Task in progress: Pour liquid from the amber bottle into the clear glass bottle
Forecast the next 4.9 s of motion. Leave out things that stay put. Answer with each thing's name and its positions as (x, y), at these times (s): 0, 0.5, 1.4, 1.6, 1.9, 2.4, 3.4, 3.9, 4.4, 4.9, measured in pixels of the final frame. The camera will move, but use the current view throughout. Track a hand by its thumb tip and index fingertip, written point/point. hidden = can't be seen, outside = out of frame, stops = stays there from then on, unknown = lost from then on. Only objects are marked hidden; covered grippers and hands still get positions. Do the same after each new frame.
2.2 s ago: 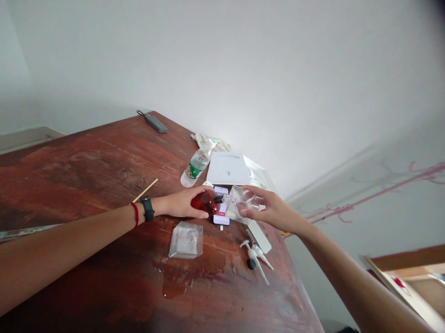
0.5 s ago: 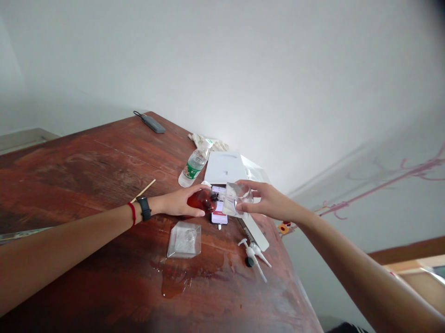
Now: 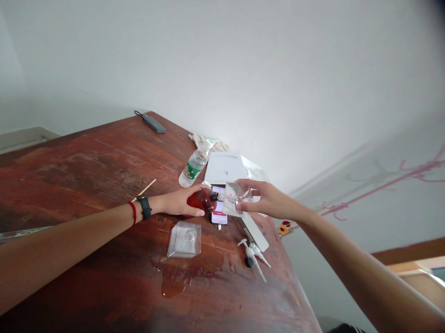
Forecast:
amber bottle: (202, 200) (201, 200) (201, 200) (201, 199) (200, 199) (198, 198) (194, 198) (191, 198) (189, 198) (186, 199)
clear square glass bottle: (237, 199) (236, 197) (235, 196) (235, 196) (234, 194) (233, 192) (228, 188) (222, 185) (217, 182) (214, 180)
left hand: (202, 216)/(211, 191) (202, 216)/(211, 192) (201, 215)/(210, 192) (201, 215)/(210, 192) (201, 215)/(210, 192) (200, 213)/(209, 191) (198, 211)/(205, 191) (194, 212)/(201, 192) (191, 211)/(198, 191) (188, 212)/(196, 192)
right hand: (235, 206)/(231, 189) (233, 204)/(229, 189) (232, 204)/(228, 186) (232, 202)/(228, 186) (232, 203)/(228, 186) (230, 200)/(227, 180) (225, 195)/(222, 176) (219, 193)/(217, 173) (215, 191)/(210, 175) (210, 189)/(207, 171)

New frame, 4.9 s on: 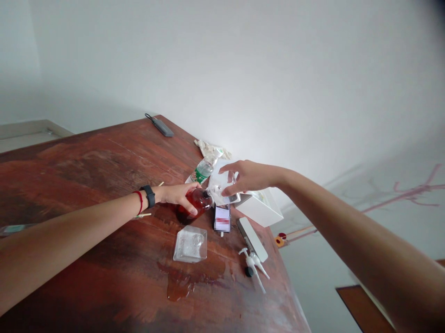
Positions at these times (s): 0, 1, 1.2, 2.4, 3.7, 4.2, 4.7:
clear square glass bottle: (223, 188) (221, 185) (220, 185) (224, 193) (220, 235) stops
left hand: (196, 217)/(203, 197) (195, 217)/(204, 197) (195, 217)/(205, 197) (195, 216)/(205, 196) (196, 214)/(200, 191) (191, 215)/(199, 188) (207, 204)/(205, 188)
right hand: (221, 197)/(217, 178) (219, 196)/(213, 174) (219, 196)/(212, 174) (222, 199)/(220, 183) (218, 249)/(224, 219) (212, 250)/(221, 229) (208, 251)/(219, 233)

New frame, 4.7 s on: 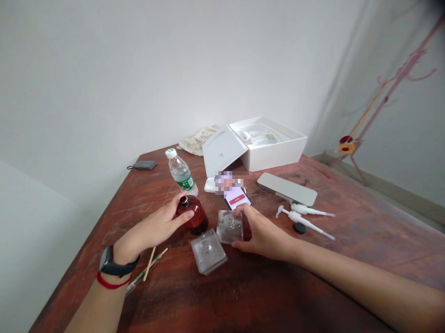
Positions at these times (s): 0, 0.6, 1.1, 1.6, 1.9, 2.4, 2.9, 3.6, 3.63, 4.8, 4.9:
left hand: (193, 211)/(191, 194) (194, 210)/(190, 195) (194, 211)/(191, 196) (195, 210)/(191, 195) (194, 210)/(191, 196) (194, 211)/(192, 197) (194, 210)/(191, 196) (194, 210)/(192, 198) (194, 210)/(192, 197) (195, 225)/(175, 203) (194, 225)/(175, 203)

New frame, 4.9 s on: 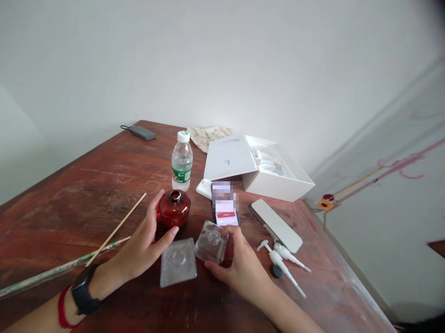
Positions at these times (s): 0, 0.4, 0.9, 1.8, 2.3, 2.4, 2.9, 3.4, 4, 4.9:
left hand: (173, 224)/(162, 191) (172, 224)/(160, 192) (172, 226)/(161, 191) (175, 226)/(160, 189) (175, 226)/(162, 189) (175, 227)/(163, 189) (175, 227)/(167, 189) (154, 228)/(137, 247) (168, 252)/(157, 274) (163, 256)/(184, 257)
right hand: (211, 265)/(219, 239) (211, 270)/(218, 240) (213, 271)/(219, 242) (208, 266)/(220, 237) (211, 267)/(222, 244) (215, 271)/(227, 274) (213, 289)/(242, 322) (230, 283)/(255, 324) (226, 279)/(249, 312) (219, 283)/(244, 313)

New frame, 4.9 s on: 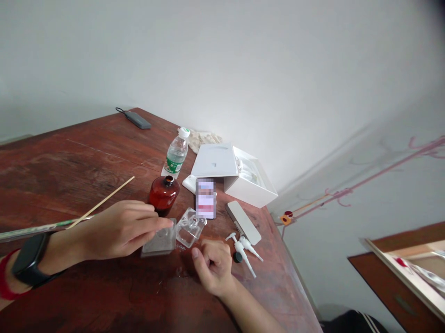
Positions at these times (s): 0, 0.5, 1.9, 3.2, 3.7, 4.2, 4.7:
left hand: (153, 223)/(170, 228) (160, 230)/(172, 235) (154, 262)/(179, 218) (137, 273)/(177, 213) (141, 273)/(179, 214) (144, 276)/(180, 215) (144, 276)/(181, 219)
right hand: (195, 250)/(210, 275) (192, 255)/(202, 274) (194, 272)/(188, 277) (181, 272)/(182, 276) (178, 270)/(180, 276) stops

